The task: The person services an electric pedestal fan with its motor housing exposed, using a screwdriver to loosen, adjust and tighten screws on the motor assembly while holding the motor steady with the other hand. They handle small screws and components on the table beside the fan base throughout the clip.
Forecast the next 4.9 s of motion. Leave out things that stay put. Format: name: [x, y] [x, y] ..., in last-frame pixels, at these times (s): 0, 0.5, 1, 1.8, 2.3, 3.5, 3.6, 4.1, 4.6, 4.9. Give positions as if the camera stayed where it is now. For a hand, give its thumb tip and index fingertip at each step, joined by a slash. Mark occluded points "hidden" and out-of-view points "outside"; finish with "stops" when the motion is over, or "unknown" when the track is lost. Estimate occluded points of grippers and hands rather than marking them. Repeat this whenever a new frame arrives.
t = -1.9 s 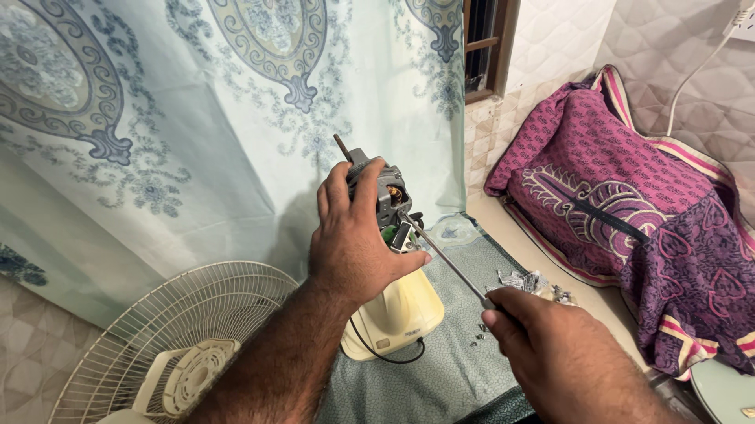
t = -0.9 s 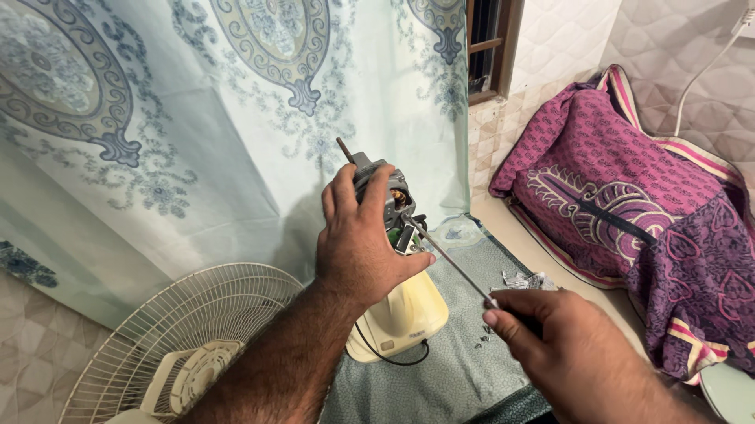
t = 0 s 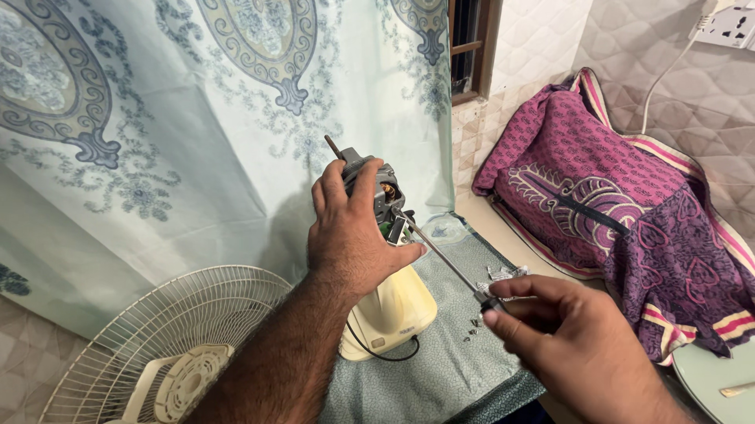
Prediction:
black-handled screwdriver: [485, 300] [493, 289] [497, 291] [490, 315] [443, 199] [423, 187] stops
right hand: [492, 321]/[495, 297] [522, 296]/[498, 330] [495, 311]/[510, 311] [507, 321]/[500, 324] [424, 220]/[428, 230] [410, 209]/[416, 217] [411, 207]/[415, 216] [408, 210]/[418, 217] stops

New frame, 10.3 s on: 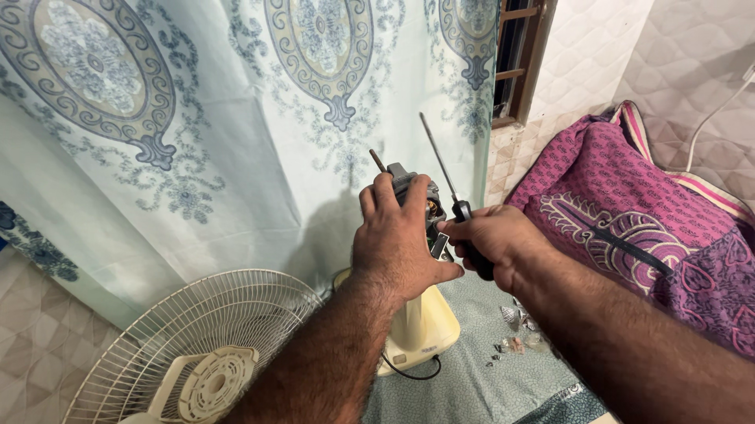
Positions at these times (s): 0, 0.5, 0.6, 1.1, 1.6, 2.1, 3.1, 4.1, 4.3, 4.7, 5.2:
black-handled screwdriver: [459, 204] [458, 208] [460, 206] [462, 203] [459, 199] [458, 207] [462, 205] [462, 201] [468, 202] [476, 208] [518, 209]
small metal screw: hidden hidden hidden hidden hidden hidden hidden hidden hidden [447, 227] [483, 225]
left hand: [453, 280]/[420, 179] [452, 284]/[419, 177] [450, 282]/[419, 181] [455, 274]/[419, 180] [452, 279]/[419, 182] [451, 278]/[420, 183] [452, 280]/[419, 180] [453, 279]/[420, 182] [455, 277]/[420, 183] [451, 280]/[418, 180] [451, 284]/[410, 167]
right hand: [441, 228]/[456, 236] [441, 224]/[453, 239] [441, 223]/[457, 237] [444, 223]/[455, 236] [440, 225]/[453, 231] [441, 221]/[454, 238] [444, 220]/[454, 231] [442, 222]/[455, 231] [444, 222]/[457, 231] [456, 224]/[453, 228] [495, 232]/[485, 225]

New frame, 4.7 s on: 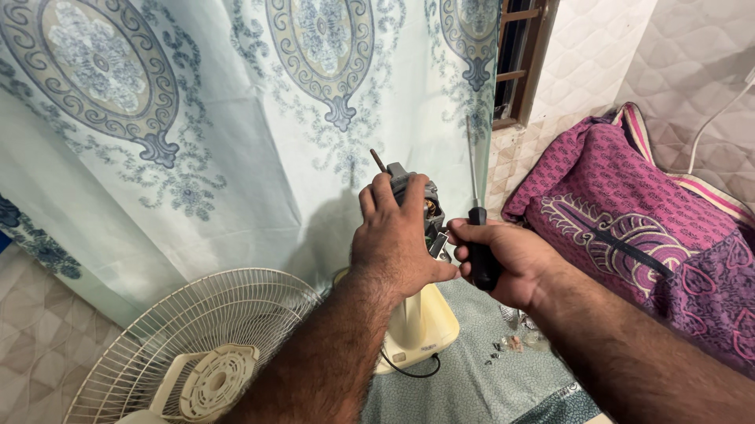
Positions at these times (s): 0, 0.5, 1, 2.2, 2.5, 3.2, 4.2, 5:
black-handled screwdriver: [477, 210] [518, 211] [572, 211] [527, 361] [542, 389] [523, 365] [527, 358] [494, 293]
small metal screw: [447, 228] [482, 226] [519, 233] [495, 379] hidden hidden hidden [459, 320]
left hand: [451, 281]/[419, 181] [450, 285]/[410, 168] [478, 240]/[474, 226] [491, 382]/[499, 383] [477, 408]/[472, 404] [458, 388]/[459, 380] [477, 361]/[472, 356] [454, 320]/[456, 317]
right hand: [456, 225]/[454, 229] [494, 233]/[484, 227] [532, 240]/[526, 233] [505, 385]/[501, 383] [520, 409]/[520, 405] [506, 385]/[507, 381] [507, 371]/[509, 378] [465, 322]/[463, 324]

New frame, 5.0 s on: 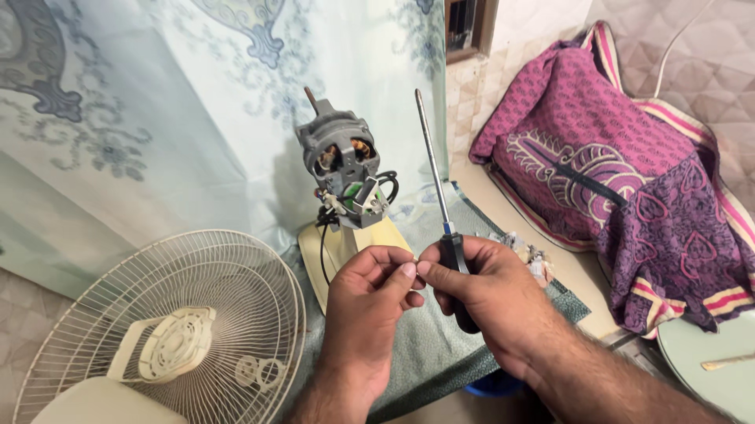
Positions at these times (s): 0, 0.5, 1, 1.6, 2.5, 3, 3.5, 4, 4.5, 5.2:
black-handled screwdriver: [451, 236] [428, 262] [424, 283] [438, 278] [441, 284] [446, 303] [456, 289] [449, 285] [459, 286] [464, 265]
small metal screw: [416, 265] [320, 180] [303, 173] [318, 170] [359, 181] [378, 185] [386, 179] hidden hidden hidden
left hand: [412, 265]/[414, 262] [308, 181]/[307, 176] [292, 175]/[292, 169] [311, 173]/[310, 166] [353, 175]/[348, 176] [375, 184]/[360, 185] [375, 179]/[362, 174] [356, 177]/[326, 128] [367, 182]/[305, 127] [377, 203]/[292, 129]
right hand: [420, 266]/[420, 269] [413, 270]/[424, 318] [411, 296]/[433, 335] [426, 290]/[453, 332] [433, 276]/[416, 206] [416, 262]/[403, 199] [419, 229]/[402, 189] [404, 221]/[393, 187] [405, 223]/[388, 181] [408, 221]/[373, 185]

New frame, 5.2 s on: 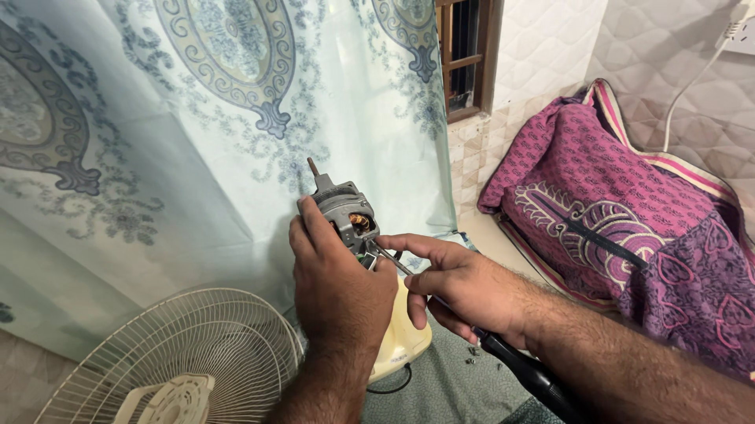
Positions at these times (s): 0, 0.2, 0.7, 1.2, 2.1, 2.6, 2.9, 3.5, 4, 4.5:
black-handled screwdriver: [474, 331] [474, 326] [473, 320] [472, 329] [466, 339] [478, 323] [469, 327] [472, 333] [459, 324] [451, 335]
left hand: [383, 264]/[300, 195] [374, 261]/[297, 198] [366, 259]/[295, 201] [371, 256]/[303, 202] [390, 258]/[317, 202] [384, 252]/[318, 202] [390, 254]/[321, 204] [387, 252]/[319, 203] [385, 252]/[321, 203] [390, 258]/[320, 201]
right hand: [414, 284]/[379, 246] [408, 281]/[381, 246] [406, 282]/[371, 246] [406, 282]/[389, 271] [406, 265]/[412, 290] [413, 260]/[417, 281] [411, 261]/[409, 279] [412, 262]/[415, 284] [402, 259]/[400, 276] [391, 259]/[403, 292]

